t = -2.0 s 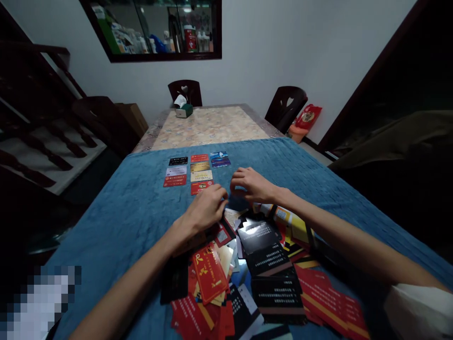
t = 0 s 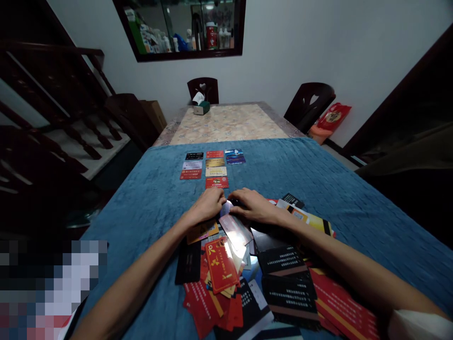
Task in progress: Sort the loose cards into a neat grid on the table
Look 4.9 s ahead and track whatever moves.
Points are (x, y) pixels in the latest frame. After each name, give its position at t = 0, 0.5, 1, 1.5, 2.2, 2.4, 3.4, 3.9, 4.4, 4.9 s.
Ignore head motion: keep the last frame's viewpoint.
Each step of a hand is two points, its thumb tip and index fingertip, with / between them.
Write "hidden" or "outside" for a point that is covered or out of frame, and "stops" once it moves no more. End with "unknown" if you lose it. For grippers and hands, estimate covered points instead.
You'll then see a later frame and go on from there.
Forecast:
dark blue card: (226, 208) (230, 201) (238, 206) (238, 198) (231, 198) (230, 197) (217, 192) (197, 188) (187, 188) (185, 188)
left hand: (222, 199)/(222, 204) (226, 185)/(227, 191) (227, 196)/(239, 194) (225, 196)/(230, 198) (219, 198)/(232, 196) (218, 196)/(231, 191) (208, 202)/(215, 178) (189, 196)/(198, 179) (180, 195)/(184, 186) (179, 194)/(183, 186)
right hand: (229, 210)/(227, 203) (234, 194)/(233, 193) (236, 195)/(229, 190) (240, 186)/(237, 190) (244, 203)/(232, 192) (242, 202)/(231, 187) (231, 198)/(225, 186) (207, 197)/(207, 182) (196, 196)/(198, 183) (193, 194)/(195, 184)

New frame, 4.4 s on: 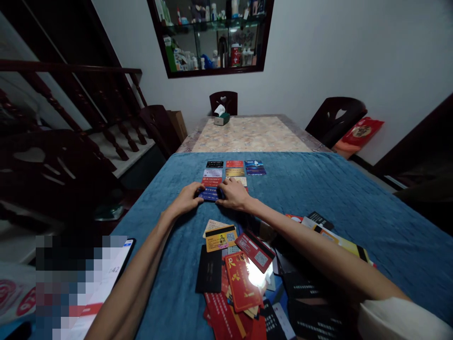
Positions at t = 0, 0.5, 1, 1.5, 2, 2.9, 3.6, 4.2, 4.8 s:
yellow-gold card with black stripe: (222, 238) (222, 238) (222, 238) (222, 238) (222, 238) (224, 238) (227, 232) (225, 223) (236, 212)
left hand: (202, 199)/(206, 191) (200, 199)/(204, 192) (201, 198)/(206, 193) (201, 198)/(204, 196) (201, 197)/(203, 196) (223, 253)/(220, 240) (212, 240)/(219, 239) (212, 234)/(212, 234) (231, 215)/(237, 215)
right hand: (217, 202)/(219, 190) (214, 201)/(216, 191) (215, 200)/(217, 192) (214, 200)/(218, 192) (218, 205)/(217, 198) (231, 247)/(227, 234) (232, 227)/(233, 230) (240, 222)/(234, 221) (238, 211)/(234, 208)

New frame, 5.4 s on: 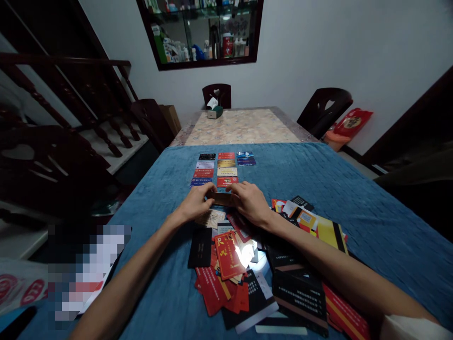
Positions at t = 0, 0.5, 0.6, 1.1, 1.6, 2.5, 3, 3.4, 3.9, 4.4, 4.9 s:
yellow-gold card with black stripe: (222, 198) (220, 199) (219, 197) (218, 193) (217, 195) (243, 180) (248, 174) (248, 170) (248, 168) stops
left hand: (211, 200)/(217, 196) (210, 198)/(216, 198) (210, 197)/(216, 196) (208, 193)/(214, 192) (209, 193)/(213, 190) (233, 189)/(241, 176) (239, 182)/(242, 176) (239, 176)/(241, 172) (240, 173)/(240, 171) (241, 172)/(239, 173) (242, 172)/(242, 175)
right hand: (234, 196)/(226, 192) (231, 201)/(225, 196) (231, 203)/(224, 193) (232, 197)/(224, 186) (231, 195)/(223, 186) (254, 186)/(250, 177) (257, 181)/(253, 172) (256, 176)/(254, 170) (256, 173)/(254, 169) stops

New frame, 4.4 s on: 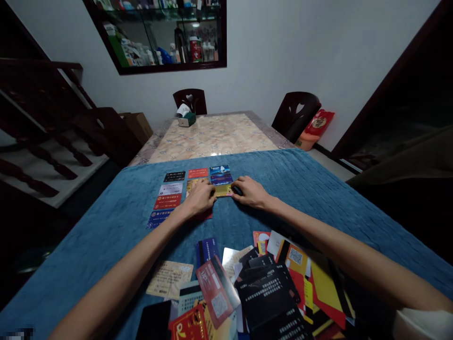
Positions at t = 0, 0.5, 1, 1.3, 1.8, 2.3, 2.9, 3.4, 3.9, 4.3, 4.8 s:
black card with pale lettering: hidden hidden (259, 262) (259, 262) (265, 268) (261, 275) (257, 272) (259, 267) (264, 266) (260, 261) (258, 260)
left hand: (215, 197)/(214, 197) (217, 197)/(217, 200) (221, 207)/(228, 199) (238, 240)/(247, 230) (253, 298)/(264, 287) (252, 311)/(262, 297) (252, 303)/(254, 288) (245, 276)/(253, 275) (246, 274)/(259, 278) (238, 271)/(257, 260) (237, 266)/(256, 262)
right hand: (233, 195)/(231, 190) (232, 194)/(232, 191) (241, 198)/(236, 189) (254, 213)/(249, 209) (278, 264)/(268, 262) (281, 298)/(265, 286) (276, 295)/(266, 278) (285, 273)/(269, 265) (287, 269)/(274, 265) (281, 269)/(267, 259) (275, 269)/(267, 253)

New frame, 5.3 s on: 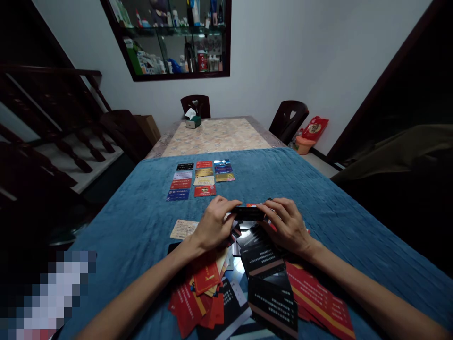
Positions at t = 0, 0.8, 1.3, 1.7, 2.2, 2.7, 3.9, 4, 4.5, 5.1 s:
black card with pale lettering: (249, 213) (244, 207) (211, 185) (192, 169) (184, 164) stops
left hand: (234, 213)/(243, 204) (229, 212)/(237, 197) (199, 191)/(205, 177) (181, 176)/(187, 164) (177, 169)/(180, 163) (177, 170)/(181, 166) (177, 171)/(181, 169) (175, 171)/(181, 168) (179, 171)/(185, 162) (200, 192)/(207, 184)
right hand: (262, 217)/(254, 205) (253, 213)/(247, 196) (220, 194)/(213, 174) (202, 176)/(196, 164) (193, 169)/(191, 160) (192, 169)/(190, 164) (193, 170)/(190, 167) (192, 170)/(190, 166) (203, 169)/(198, 166) (235, 193)/(229, 190)

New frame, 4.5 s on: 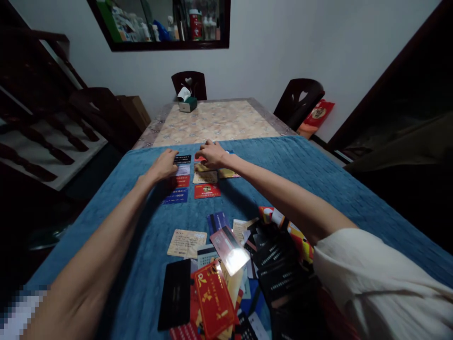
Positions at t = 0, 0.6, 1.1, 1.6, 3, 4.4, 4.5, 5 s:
dark red card with QR code: (229, 249) (229, 249) (229, 249) (228, 255) (232, 232) (231, 216) stops
left hand: (173, 166)/(180, 155) (201, 194)/(210, 184) (209, 235)/(226, 222) (201, 254)/(235, 239) (217, 230)/(230, 228) (220, 221)/(219, 218) (218, 223)/(217, 220) (217, 227)/(226, 209)
right hand: (203, 163)/(197, 159) (246, 195)/(237, 191) (243, 239)/(236, 235) (245, 272)/(233, 253) (249, 230)/(239, 225) (246, 222)/(241, 219) (249, 219)/(241, 216) (250, 219)/(238, 207)

